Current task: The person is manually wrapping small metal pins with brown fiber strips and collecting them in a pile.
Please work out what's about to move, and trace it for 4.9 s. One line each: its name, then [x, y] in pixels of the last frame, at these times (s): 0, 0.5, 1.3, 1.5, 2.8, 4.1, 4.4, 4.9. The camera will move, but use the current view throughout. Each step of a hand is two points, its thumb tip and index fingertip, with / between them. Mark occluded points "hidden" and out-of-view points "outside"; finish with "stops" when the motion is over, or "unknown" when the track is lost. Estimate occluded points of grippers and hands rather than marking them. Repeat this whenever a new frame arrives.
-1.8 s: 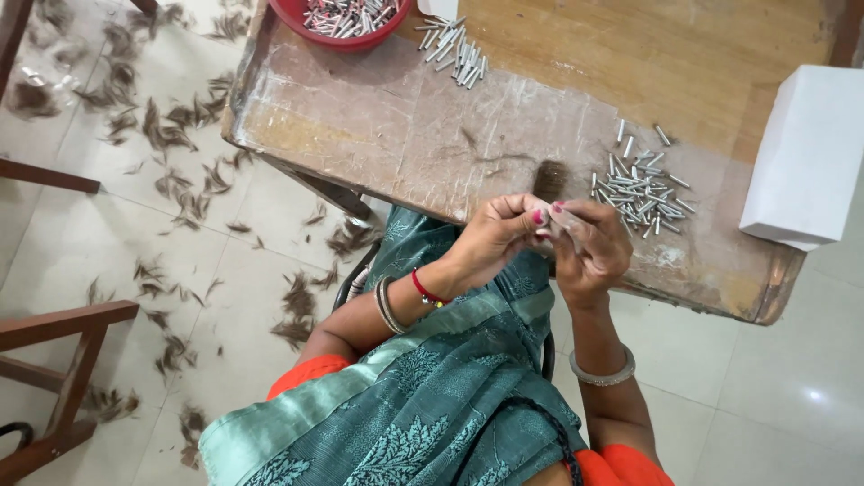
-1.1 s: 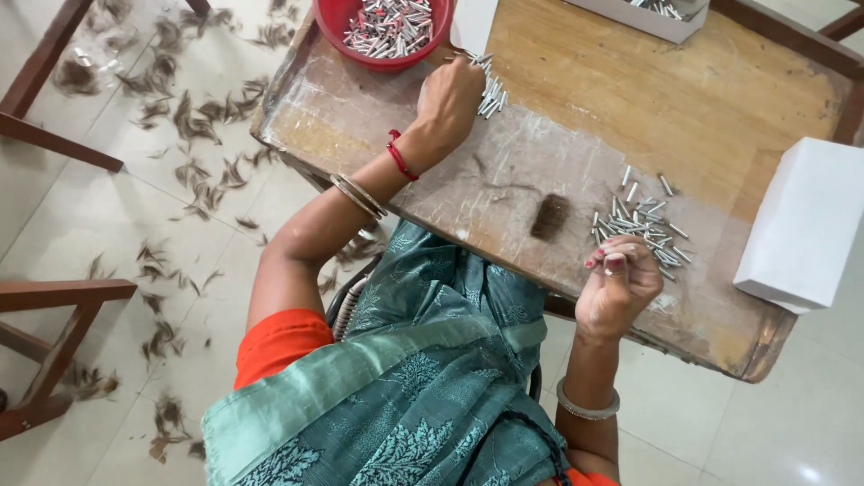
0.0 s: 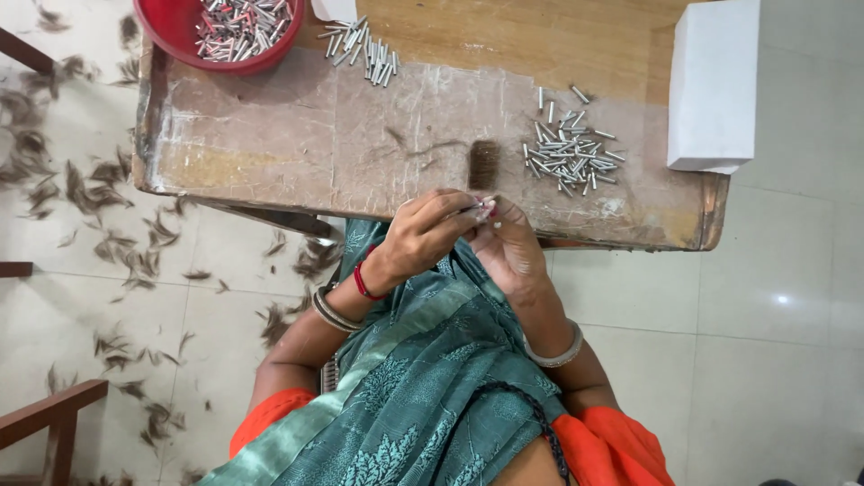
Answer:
small silver metal tube: [483, 207] [488, 192] hidden hidden [477, 207] [476, 186] [473, 194] [478, 198]
left hand: [466, 229]/[479, 214] [472, 190]/[476, 187] [479, 200]/[485, 190] [475, 208]/[483, 198] [458, 206]/[458, 196] [458, 186]/[447, 182] [465, 194]/[449, 187] [470, 192]/[458, 187]
right hand: [493, 216]/[486, 204] [496, 208]/[498, 190] [514, 196]/[516, 199] [510, 202]/[516, 203] [483, 201]/[485, 198] [491, 191]/[489, 164] [495, 201]/[474, 190] [497, 198]/[480, 192]

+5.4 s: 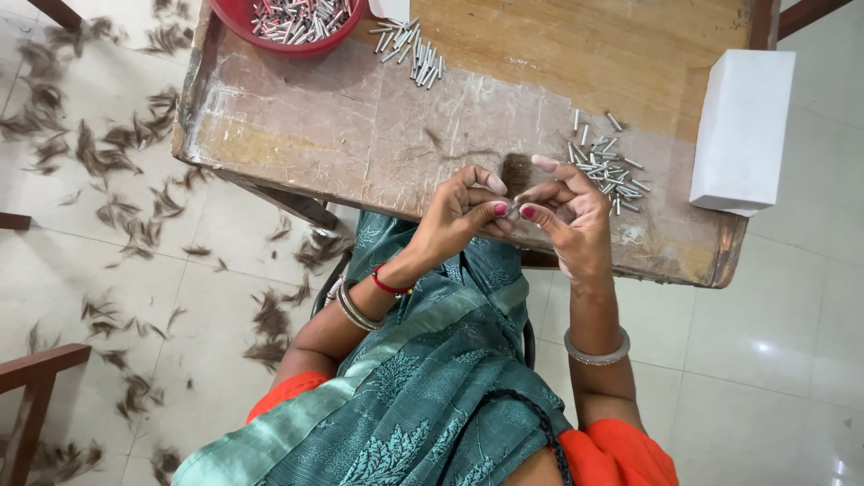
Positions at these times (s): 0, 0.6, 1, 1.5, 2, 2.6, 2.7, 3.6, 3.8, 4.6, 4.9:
small silver metal tube: [513, 208] [517, 208] [523, 226] [546, 235] [530, 234] [523, 234] [521, 237] [519, 243] [517, 249] hidden hidden
left hand: [501, 203]/[498, 190] [507, 206]/[505, 195] [401, 143]/[395, 137] [166, 243]/[94, 227] [519, 243]/[520, 221] [505, 235]/[510, 225] [505, 236]/[510, 227] [507, 242]/[511, 238] [505, 244]/[510, 243] [466, 190]/[485, 151] [448, 189]/[464, 146]
right hand: [523, 208]/[536, 162] [519, 211]/[534, 166] [524, 225]/[545, 180] [560, 231]/[591, 193] [537, 230]/[573, 195] [545, 230]/[540, 229] [548, 233]/[538, 231] [530, 239]/[533, 232] [529, 243]/[531, 241] [552, 215]/[539, 171] [529, 222]/[536, 190]

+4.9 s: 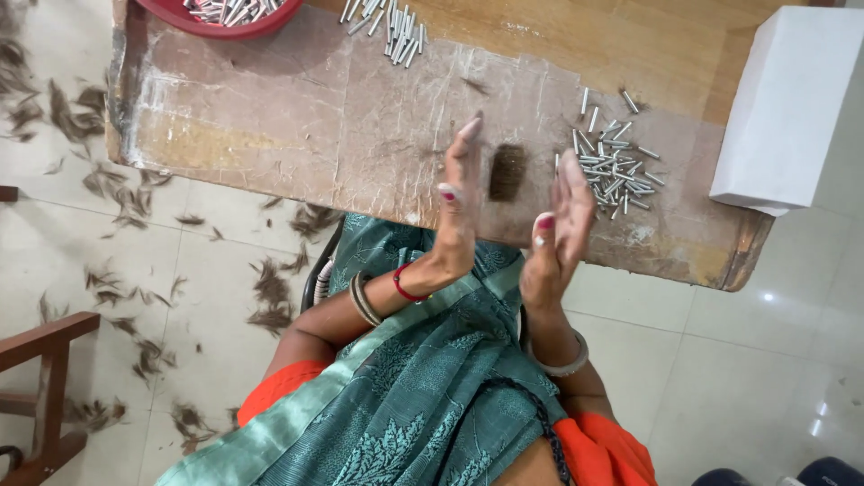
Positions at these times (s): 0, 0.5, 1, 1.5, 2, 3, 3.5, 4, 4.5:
small tuft of brown fibers: hidden hidden hidden hidden [507, 192] [531, 239] [521, 202] [507, 180] [533, 211]
left hand: [449, 189]/[474, 120] [412, 175]/[439, 117] [422, 175]/[450, 121] [502, 192]/[510, 157] [500, 209]/[503, 187] [511, 262]/[523, 248] [510, 206]/[511, 201] [493, 181]/[498, 183] [521, 198]/[529, 197]
right hand: [551, 225]/[562, 178] [514, 207]/[526, 199] [517, 197]/[525, 187] [517, 189]/[528, 187] [511, 198]/[522, 192] [522, 256]/[524, 242] [525, 216]/[526, 196] [526, 193]/[540, 184] [537, 203]/[537, 212]

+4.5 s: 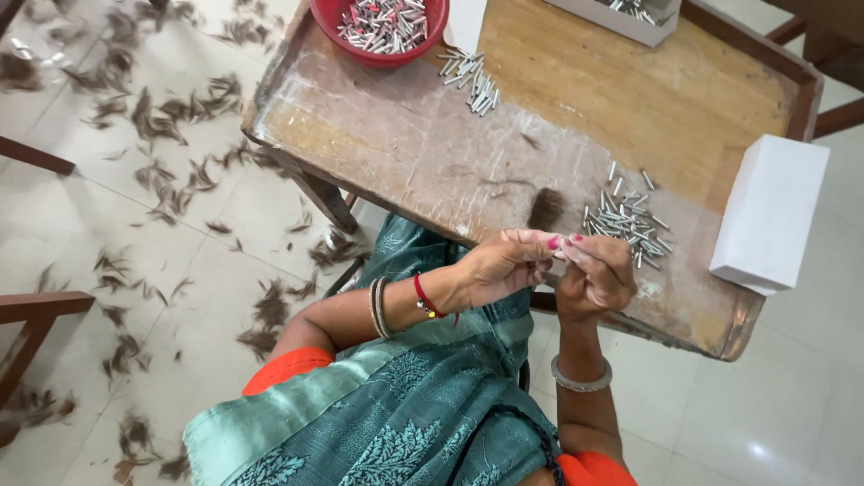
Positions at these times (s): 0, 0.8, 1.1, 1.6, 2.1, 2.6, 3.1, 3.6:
small tuft of brown fibers: [562, 248] [596, 252] [585, 263] [575, 263] [578, 265] [582, 267] [586, 269] [578, 266]
left hand: [550, 241]/[557, 241] [498, 80]/[501, 74] [526, 75]/[526, 71] [565, 160]/[570, 153] [553, 273]/[574, 260] [562, 266]/[571, 256] [573, 252]/[576, 257] [569, 262]/[576, 263]
right hand: [570, 238]/[568, 246] [615, 257]/[613, 256] [603, 263]/[604, 261] [598, 263]/[595, 263] [576, 264]/[576, 250] [572, 269]/[569, 255] [577, 263]/[591, 251] [583, 262]/[584, 266]

